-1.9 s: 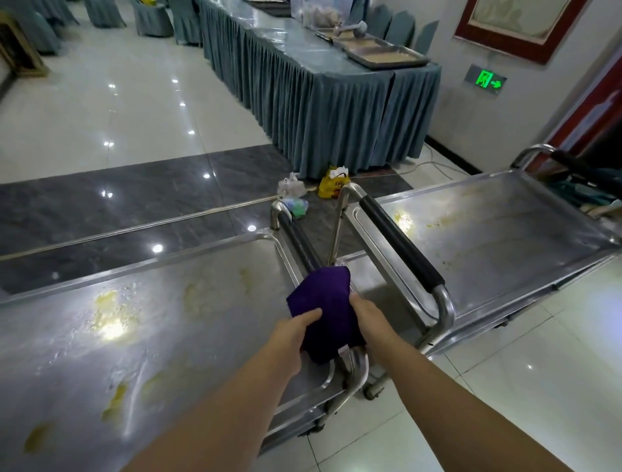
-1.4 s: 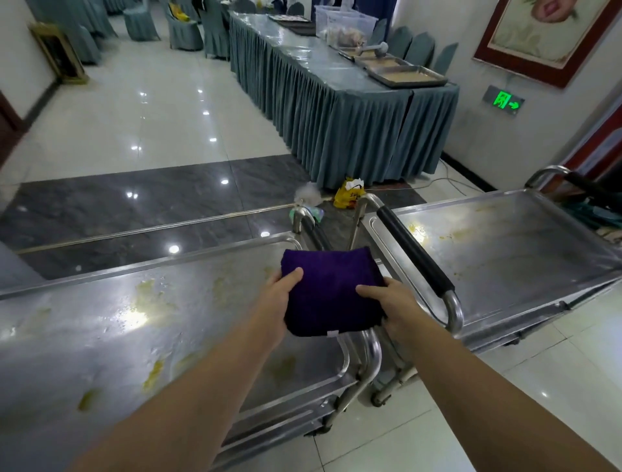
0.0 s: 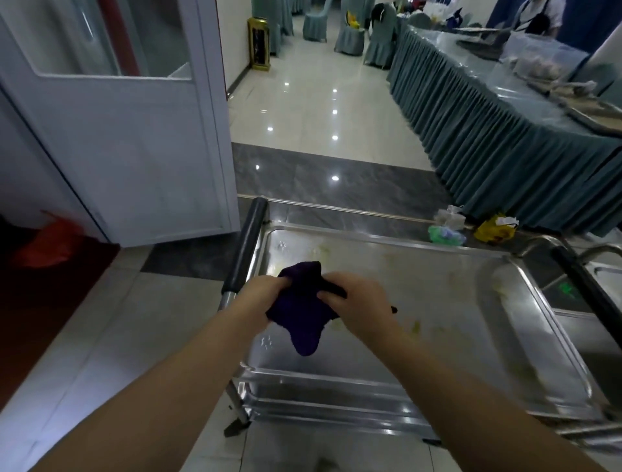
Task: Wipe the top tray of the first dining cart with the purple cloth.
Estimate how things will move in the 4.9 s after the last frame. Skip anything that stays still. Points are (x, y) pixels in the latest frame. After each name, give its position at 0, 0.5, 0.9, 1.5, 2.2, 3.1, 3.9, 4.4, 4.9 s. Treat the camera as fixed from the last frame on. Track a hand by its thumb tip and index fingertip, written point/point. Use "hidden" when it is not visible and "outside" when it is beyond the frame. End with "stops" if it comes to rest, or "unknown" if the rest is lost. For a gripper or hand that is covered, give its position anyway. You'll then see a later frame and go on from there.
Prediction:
purple cloth: (304, 304) (305, 296) (260, 343) (272, 359) (273, 278) (296, 244) (283, 338) (316, 306) (328, 257)
left hand: (292, 282)/(292, 289) (286, 284)/(292, 284) (238, 289)/(226, 272) (231, 288)/(223, 262) (240, 285)/(222, 256) (235, 306)/(244, 269) (253, 314)/(261, 285) (288, 329)/(280, 296) (310, 340)/(297, 298)
right hand: (320, 292)/(314, 286) (306, 303)/(308, 284) (276, 369)/(267, 337) (268, 387)/(251, 359) (268, 296)/(254, 277) (286, 255)/(280, 236) (278, 361)/(261, 340) (315, 323)/(296, 304) (327, 270)/(312, 253)

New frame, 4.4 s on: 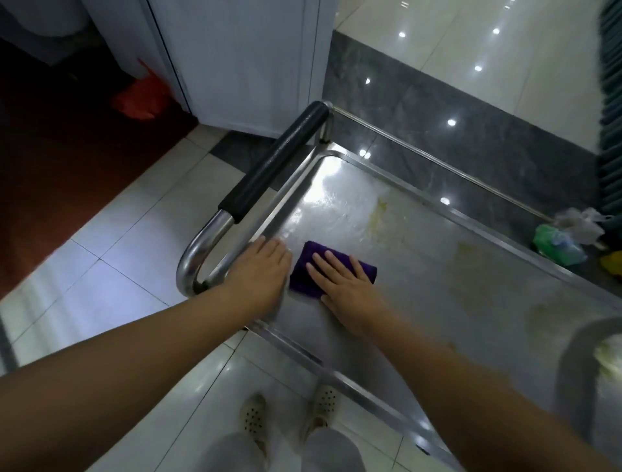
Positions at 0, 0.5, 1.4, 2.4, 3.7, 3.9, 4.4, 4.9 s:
purple cloth: (331, 272) (379, 218) (397, 240) (333, 339) (443, 223) (445, 231) (415, 294) (387, 365)
left hand: (283, 284)/(291, 241) (307, 307)/(314, 251) (307, 314)/(316, 254) (291, 303)/(293, 285) (367, 319)/(359, 268) (368, 320)/(359, 268) (360, 322)/(342, 286) (330, 341)/(323, 312)
right hand: (321, 290)/(308, 260) (370, 233)/(361, 204) (381, 252)/(379, 223) (313, 369)/(300, 329) (434, 235)/(426, 210) (431, 245)/(427, 218) (402, 313)/(393, 280) (376, 394)/(360, 353)

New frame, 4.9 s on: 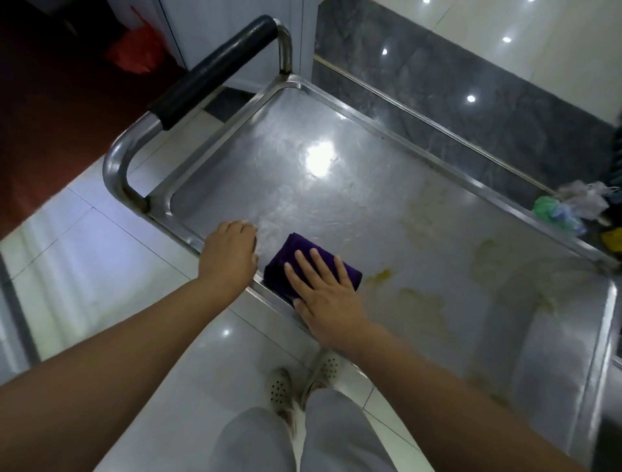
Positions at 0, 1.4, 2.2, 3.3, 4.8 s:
purple cloth: (311, 272) (445, 182) (397, 285) (459, 271) (471, 352)
left hand: (258, 248)/(255, 222) (352, 278)/(350, 229) (334, 288)/(336, 268) (406, 295)/(393, 283) (402, 319)/(398, 296)
right hand: (295, 296)/(287, 262) (436, 193)/(429, 166) (384, 304)/(374, 269) (453, 287)/(437, 258) (458, 375)/(448, 337)

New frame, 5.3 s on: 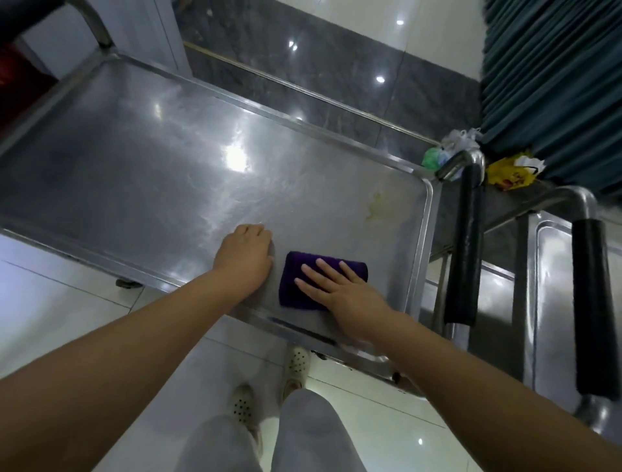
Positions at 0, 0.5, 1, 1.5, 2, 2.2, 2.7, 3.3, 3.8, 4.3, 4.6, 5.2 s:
purple cloth: (323, 281) (367, 193) (380, 173) (359, 240) (333, 314) (340, 313) (389, 204) (418, 185) (405, 251) (383, 316) (355, 326) (289, 305)
left hand: (271, 250)/(270, 229) (297, 250)/(298, 209) (295, 250)/(298, 209) (294, 253)/(294, 213) (293, 256)/(295, 218) (296, 256)/(319, 215) (298, 250)/(339, 206) (297, 252)/(338, 203) (293, 257)/(333, 206) (291, 259)/(333, 210) (292, 262)/(328, 209) (191, 241)/(216, 208)
right hand: (330, 306)/(296, 276) (370, 212)/(348, 177) (383, 195)/(362, 158) (336, 258)/(340, 224) (313, 338)/(310, 301) (326, 330)/(321, 297) (373, 211)/(375, 186) (400, 188)/(413, 170) (387, 256)/(408, 238) (358, 318)/(389, 307) (332, 319)/(365, 311) (265, 297)/(299, 284)

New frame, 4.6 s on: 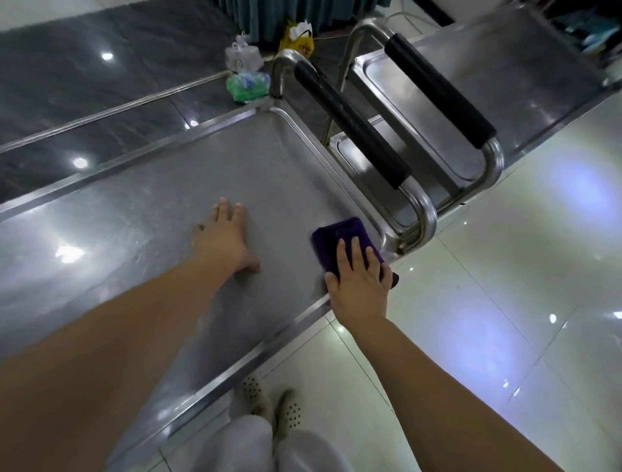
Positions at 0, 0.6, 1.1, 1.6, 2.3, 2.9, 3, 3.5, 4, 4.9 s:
purple cloth: (350, 253) (300, 294) (198, 354) (211, 325) (339, 215) (211, 269) (188, 287) (216, 247) (313, 170) (153, 236)
left hand: (260, 267)/(236, 201) (169, 353)/(150, 306) (122, 390)/(127, 308) (132, 386)/(141, 302) (144, 375)/(158, 288) (141, 376)/(139, 283) (142, 376)/(122, 286) (152, 357)/(135, 274) (160, 313)/(127, 238) (157, 310)/(98, 236)
right hand: (333, 267)/(344, 237) (279, 311)/(288, 275) (176, 383)/(183, 335) (194, 350)/(197, 307) (324, 226)/(330, 195) (195, 297)/(194, 254) (173, 323)/(162, 278) (207, 271)/(198, 233) (301, 183)/(305, 153) (146, 268)/(122, 231)

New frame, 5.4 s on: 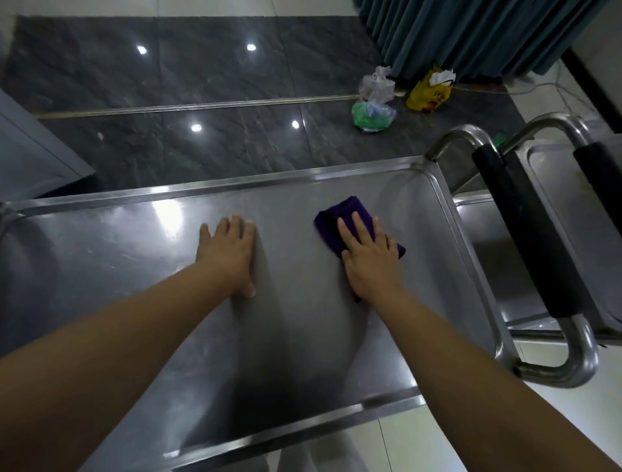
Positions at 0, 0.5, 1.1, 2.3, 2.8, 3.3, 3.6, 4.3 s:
purple cloth: (356, 233) (430, 206) (297, 210) (405, 184) (297, 201) (168, 218) (92, 227) outside
left hand: (254, 289)/(250, 217) (258, 285)/(251, 214) (253, 285)/(247, 212) (256, 285)/(249, 213) (187, 274)/(185, 229) outside outside outside
right hand: (344, 247)/(342, 216) (416, 215)/(425, 188) (282, 234)/(278, 196) (388, 186)/(396, 165) (280, 203)/(285, 179) (146, 223)/(155, 194) (63, 235)/(77, 200) outside

